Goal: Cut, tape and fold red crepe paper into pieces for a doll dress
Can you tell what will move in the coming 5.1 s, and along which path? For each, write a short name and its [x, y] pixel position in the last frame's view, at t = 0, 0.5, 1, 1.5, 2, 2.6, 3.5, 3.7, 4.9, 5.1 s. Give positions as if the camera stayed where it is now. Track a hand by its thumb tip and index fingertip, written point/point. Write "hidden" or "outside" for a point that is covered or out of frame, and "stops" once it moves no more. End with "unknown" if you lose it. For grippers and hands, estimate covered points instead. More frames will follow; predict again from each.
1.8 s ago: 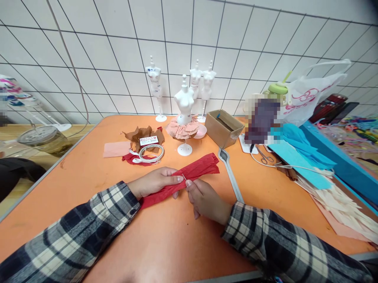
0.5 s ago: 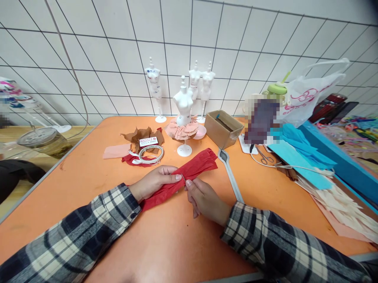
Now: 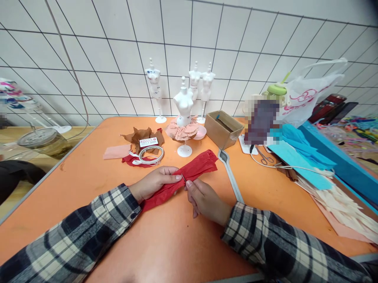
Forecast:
long folded red crepe paper strip: [178, 184] [177, 188] [177, 185] [177, 186] [178, 185] [178, 188] [174, 191] [175, 192] stops
left hand: [184, 180]/[186, 181] [186, 181]/[186, 186] [184, 177]/[186, 182] [186, 178]/[187, 183] [186, 177]/[186, 183] [188, 181]/[188, 189] [187, 183]/[182, 191] [187, 183]/[181, 192] [188, 184]/[175, 191] [187, 183]/[175, 191]

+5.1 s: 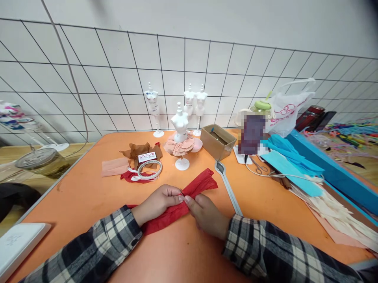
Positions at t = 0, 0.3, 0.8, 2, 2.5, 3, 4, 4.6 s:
long folded red crepe paper strip: [176, 210] [179, 204] [179, 203] [178, 205] [179, 206] [178, 206] [182, 207] [300, 156]
black thread snips: hidden hidden hidden [186, 191] [185, 192] [186, 190] [195, 202] [315, 172]
left hand: [186, 198]/[174, 206] [185, 192]/[181, 202] [186, 192]/[180, 202] [187, 193]/[180, 203] [188, 195]/[179, 206] [188, 195]/[189, 205] [178, 173]/[169, 168] [202, 211]/[208, 192]
right hand: [182, 198]/[184, 211] [186, 192]/[193, 208] [185, 190]/[192, 205] [184, 192]/[192, 207] [184, 194]/[189, 205] [185, 189]/[191, 202] [178, 216]/[187, 205] [301, 174]/[310, 176]

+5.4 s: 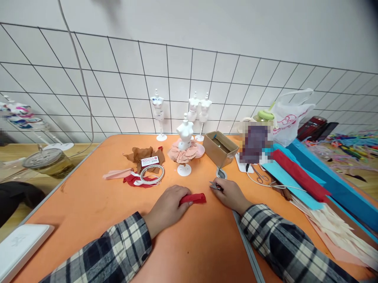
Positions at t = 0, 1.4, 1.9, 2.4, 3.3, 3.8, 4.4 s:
short red crepe paper piece: [193, 199] [191, 202] [190, 201] [182, 190] [189, 192] [188, 186] [194, 189]
left hand: [190, 201]/[191, 200] [185, 206]/[196, 194] [189, 201]/[195, 199] [190, 192]/[184, 195] [192, 184]/[189, 190] [190, 182]/[192, 179] [198, 196]/[195, 183]
right hand: [211, 187]/[216, 192] [212, 188]/[217, 192] [214, 192]/[213, 192] [218, 190]/[216, 184] [195, 190]/[196, 191] [195, 197]/[192, 191] [193, 197]/[197, 197]

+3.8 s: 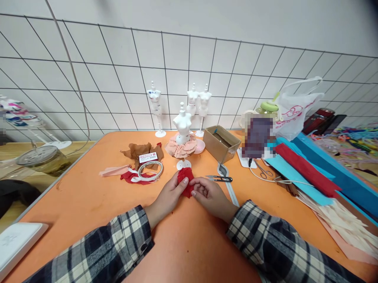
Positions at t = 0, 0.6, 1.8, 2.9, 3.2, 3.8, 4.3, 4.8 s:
short red crepe paper piece: [186, 182] [193, 185] [188, 189] [193, 190] [196, 187] [198, 180] [202, 178] [196, 194]
left hand: [188, 178]/[191, 175] [197, 192]/[194, 179] [191, 184]/[185, 182] [189, 187]/[189, 183] [186, 186]/[189, 177] [176, 176]/[182, 173] [181, 179]/[183, 174] [193, 202]/[187, 196]
right hand: [194, 193]/[191, 188] [192, 194]/[196, 194] [196, 189]/[199, 188] [197, 192]/[204, 190] [210, 183]/[216, 180] [220, 176]/[220, 169] [231, 169]/[228, 163] [202, 202]/[202, 194]

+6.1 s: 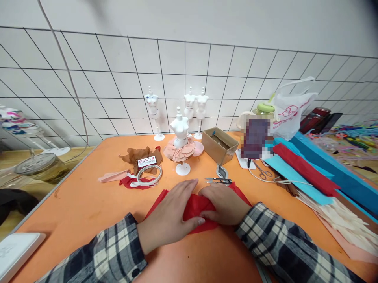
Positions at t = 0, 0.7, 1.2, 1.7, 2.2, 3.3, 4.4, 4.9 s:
short red crepe paper piece: [197, 209] [195, 213] [185, 199] [185, 202] [183, 208] [185, 193] [189, 192] [186, 200]
black thread snips: [219, 181] [215, 181] [212, 183] [213, 182] [212, 183] [202, 218] [207, 227] [227, 233]
left hand: [200, 218]/[197, 183] [189, 204]/[185, 200] [183, 188]/[176, 193] [176, 198]/[168, 201] [180, 203]/[170, 199] [174, 207]/[179, 201] [190, 209]/[193, 200] [180, 196]/[179, 205]
right hand: [201, 215]/[202, 201] [216, 181]/[210, 177] [212, 180]/[208, 179] [211, 184]/[210, 185] [212, 184]/[211, 185] [196, 223]/[195, 236] [196, 207]/[194, 222] [232, 252]/[230, 257]

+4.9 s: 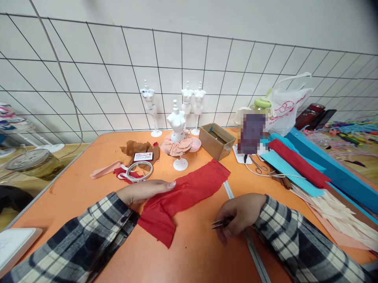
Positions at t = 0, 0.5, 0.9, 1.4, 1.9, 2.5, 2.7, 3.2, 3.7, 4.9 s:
short red crepe paper piece: [183, 193] [183, 192] [180, 194] [181, 188] [184, 187] [185, 188] [185, 187] [186, 185] [188, 188] [189, 189]
black thread snips: [223, 223] [211, 190] [213, 190] [202, 226] [203, 218] [203, 219] [203, 218] [204, 218] [203, 215] [201, 219]
left hand: [176, 190]/[176, 199] [179, 199]/[176, 200] [179, 206]/[184, 203] [186, 196]/[182, 198] [188, 194]/[185, 194] [190, 199]/[191, 189] [190, 199]/[191, 188] [191, 197]/[193, 191] [187, 180]/[186, 196] [191, 201]/[195, 193]
right hand: [228, 241]/[225, 246] [207, 199]/[198, 190] [208, 183]/[205, 191] [194, 209]/[195, 217] [193, 203]/[192, 211] [193, 202]/[193, 210] [192, 202]/[192, 210] [191, 203]/[193, 210] [191, 200]/[195, 209] [193, 202]/[189, 210]

